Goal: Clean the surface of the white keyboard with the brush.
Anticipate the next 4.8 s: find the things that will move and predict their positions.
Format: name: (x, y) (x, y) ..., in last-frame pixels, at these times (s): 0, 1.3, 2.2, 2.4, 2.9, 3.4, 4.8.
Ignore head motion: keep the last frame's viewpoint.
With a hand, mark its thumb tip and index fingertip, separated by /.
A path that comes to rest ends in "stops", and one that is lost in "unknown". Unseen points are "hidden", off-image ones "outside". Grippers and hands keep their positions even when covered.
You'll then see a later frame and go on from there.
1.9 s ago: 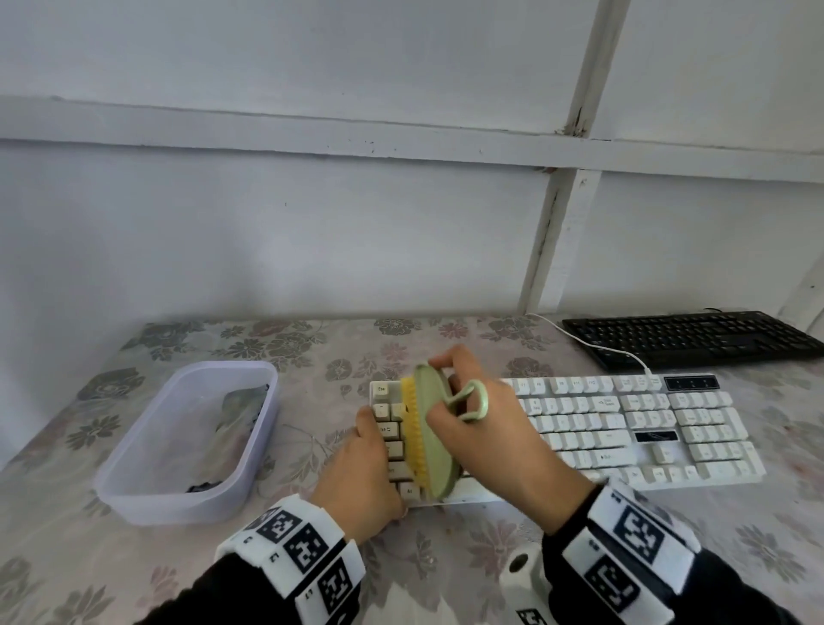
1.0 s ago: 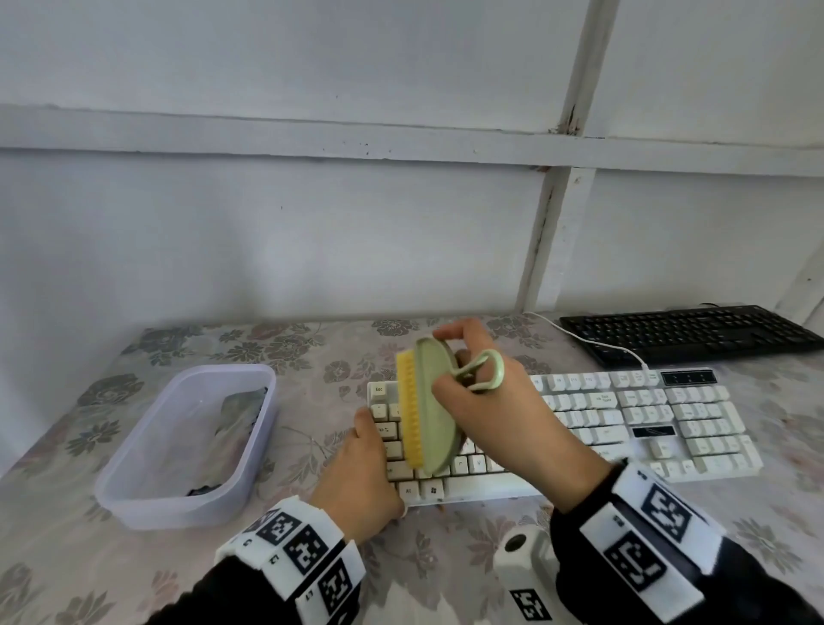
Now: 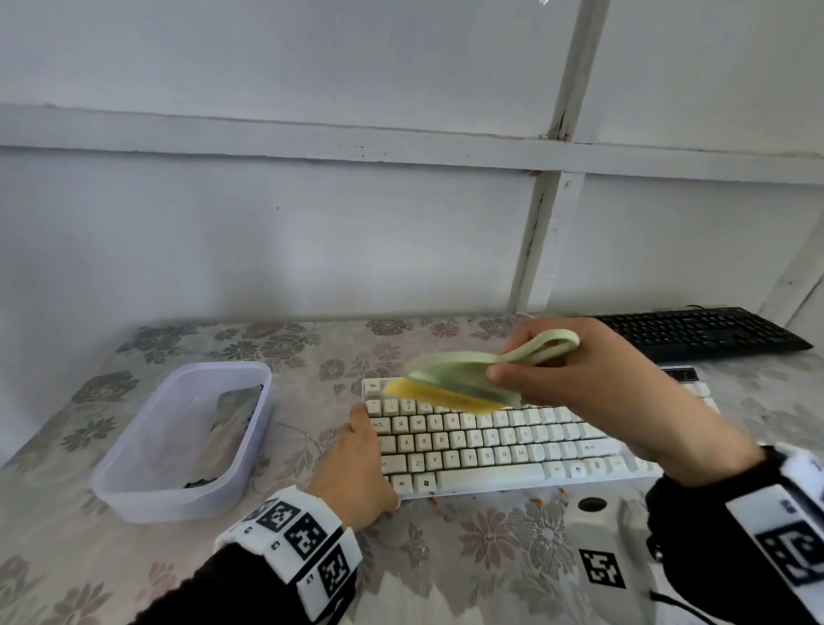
green brush with yellow bristles: (463, 379) (457, 380) (493, 382) (555, 369) (660, 375) (706, 360) (447, 399)
right hand: (482, 370)/(499, 376) (470, 364)/(470, 376) (513, 364)/(516, 374) (582, 345)/(581, 354) (683, 354)/(688, 363) (736, 343)/(744, 352) (457, 388)/(457, 383)

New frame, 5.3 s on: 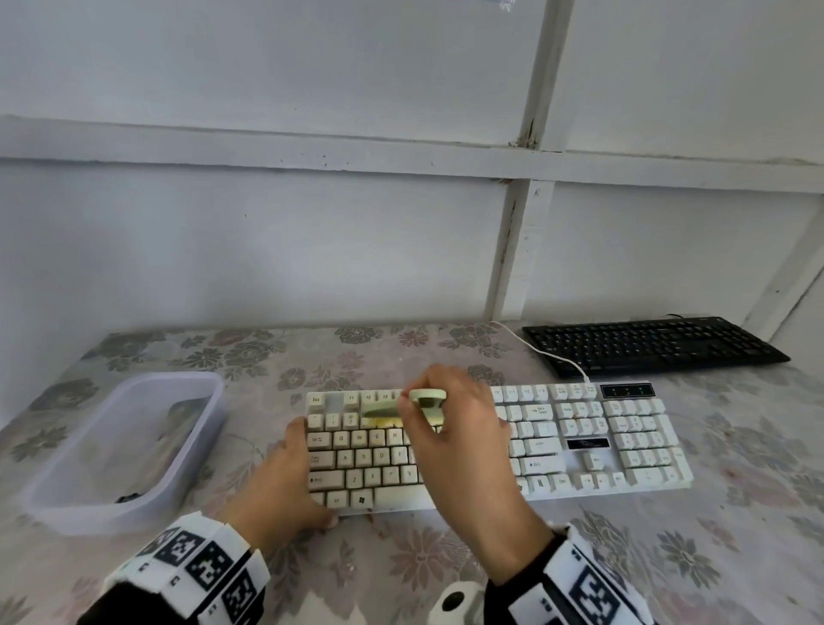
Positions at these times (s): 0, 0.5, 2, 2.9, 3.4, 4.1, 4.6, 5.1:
green brush with yellow bristles: (389, 408) (433, 418) (633, 409) (384, 439) (373, 445) (339, 460) (467, 442) (490, 441)
right hand: (394, 396)/(395, 399) (453, 408)/(458, 415) (662, 395)/(664, 400) (392, 436)/(401, 437) (384, 459)/(381, 445) (358, 466)/(360, 443) (488, 443)/(496, 448) (504, 445)/(511, 446)

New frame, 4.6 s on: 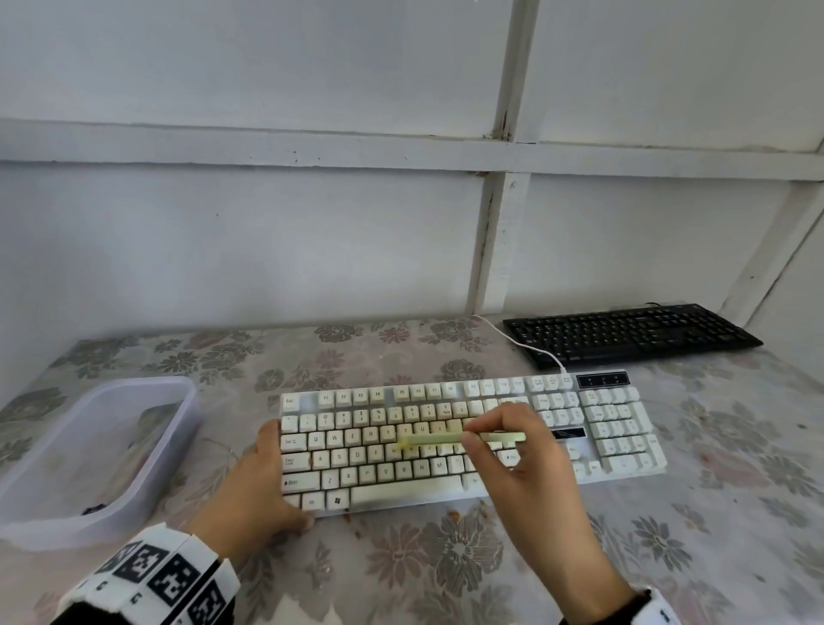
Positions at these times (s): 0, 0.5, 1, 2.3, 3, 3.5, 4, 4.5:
green brush with yellow bristles: (438, 438) (460, 436) (478, 436) (621, 420) (358, 455) (357, 452) (388, 454) (445, 448)
right hand: (459, 438)/(466, 443) (476, 440)/(480, 441) (490, 437)/(492, 440) (658, 415)/(664, 411) (370, 455)/(379, 463) (366, 443)/(367, 438) (397, 454)/(398, 457) (465, 448)/(468, 454)

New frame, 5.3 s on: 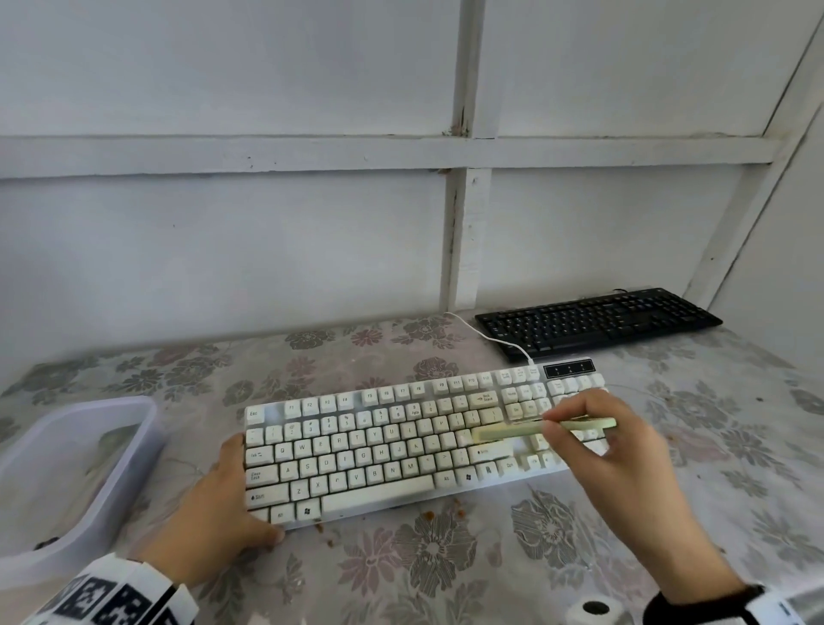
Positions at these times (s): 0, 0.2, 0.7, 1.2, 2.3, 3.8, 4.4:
green brush with yellow bristles: (515, 429) (537, 434) (622, 416) (631, 415) (296, 508) (465, 469) (449, 481)
left hand: (285, 536)/(265, 433) (286, 538)/(266, 434) (286, 539)/(265, 433) (286, 538)/(266, 432) (299, 526)/(272, 432) (287, 533)/(266, 431) (286, 534)/(266, 431)
right hand: (542, 427)/(545, 428) (569, 427)/(572, 429) (658, 407)/(661, 408) (663, 412)/(669, 403) (316, 525)/(317, 500) (477, 470)/(484, 479) (474, 481)/(480, 474)

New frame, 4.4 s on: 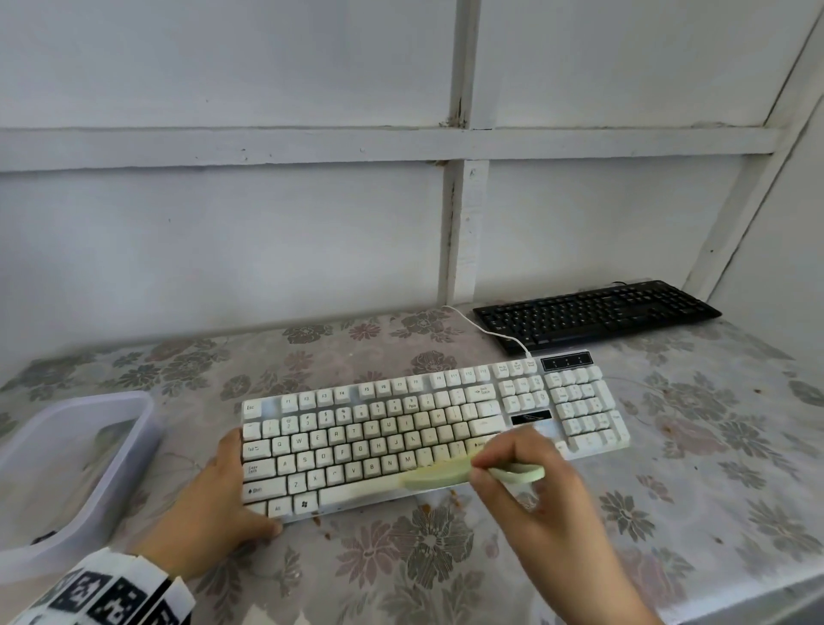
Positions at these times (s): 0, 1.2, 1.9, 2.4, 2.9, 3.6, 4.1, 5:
green brush with yellow bristles: (445, 473) (630, 422) (326, 540) (390, 516) (426, 507) (515, 489) (574, 471) (673, 445)
left hand: (284, 527)/(264, 424) (283, 531)/(263, 427) (309, 526)/(282, 424) (280, 532)/(272, 420) (277, 533)/(270, 423) (277, 539)/(271, 425) (278, 539)/(272, 426) (281, 549)/(286, 431)
right hand: (470, 473)/(477, 466) (658, 420)/(668, 423) (329, 577)/(328, 548) (394, 549)/(390, 532) (433, 534)/(433, 517) (542, 505)/(541, 505) (605, 494)/(602, 481) (709, 439)/(708, 425)

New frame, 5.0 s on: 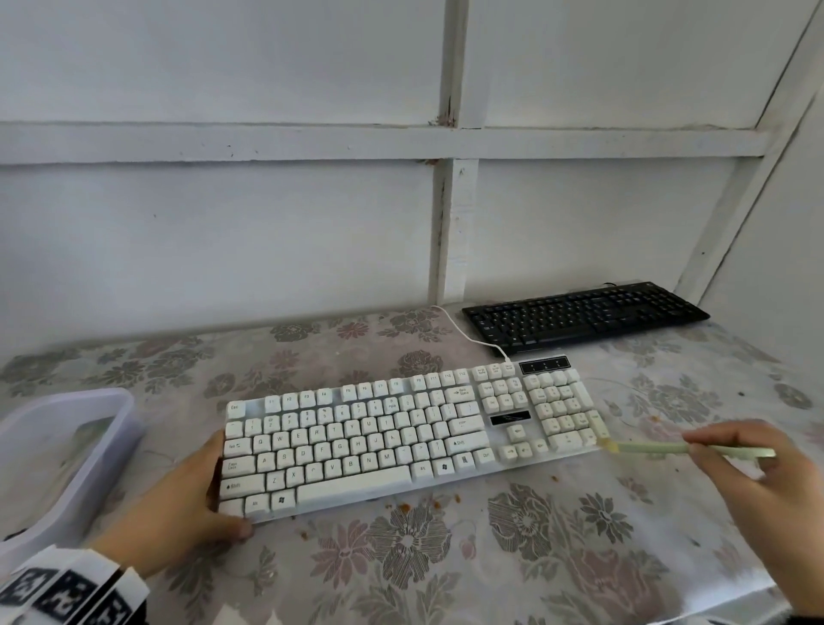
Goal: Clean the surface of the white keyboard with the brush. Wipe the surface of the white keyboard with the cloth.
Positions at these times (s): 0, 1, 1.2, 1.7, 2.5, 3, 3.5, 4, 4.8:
green brush with yellow bristles: (651, 447) (581, 454) (586, 438) (575, 450) (55, 403) outside outside outside (4, 455)
folded gray cloth: (68, 472) (68, 472) (68, 472) (68, 472) (68, 472) (68, 472) (68, 472) (59, 496) (151, 395)
left hand: (255, 549)/(265, 430) (258, 528)/(268, 459) (254, 519)/(252, 453) (233, 501)/(225, 427) outside outside outside outside outside
right hand: (687, 441)/(684, 427) (609, 473)/(607, 458) (621, 445)/(617, 427) (631, 467)/(585, 410) (55, 392)/(49, 371) outside (36, 446)/(43, 419) (22, 506)/(82, 454) (120, 390)/(162, 337)

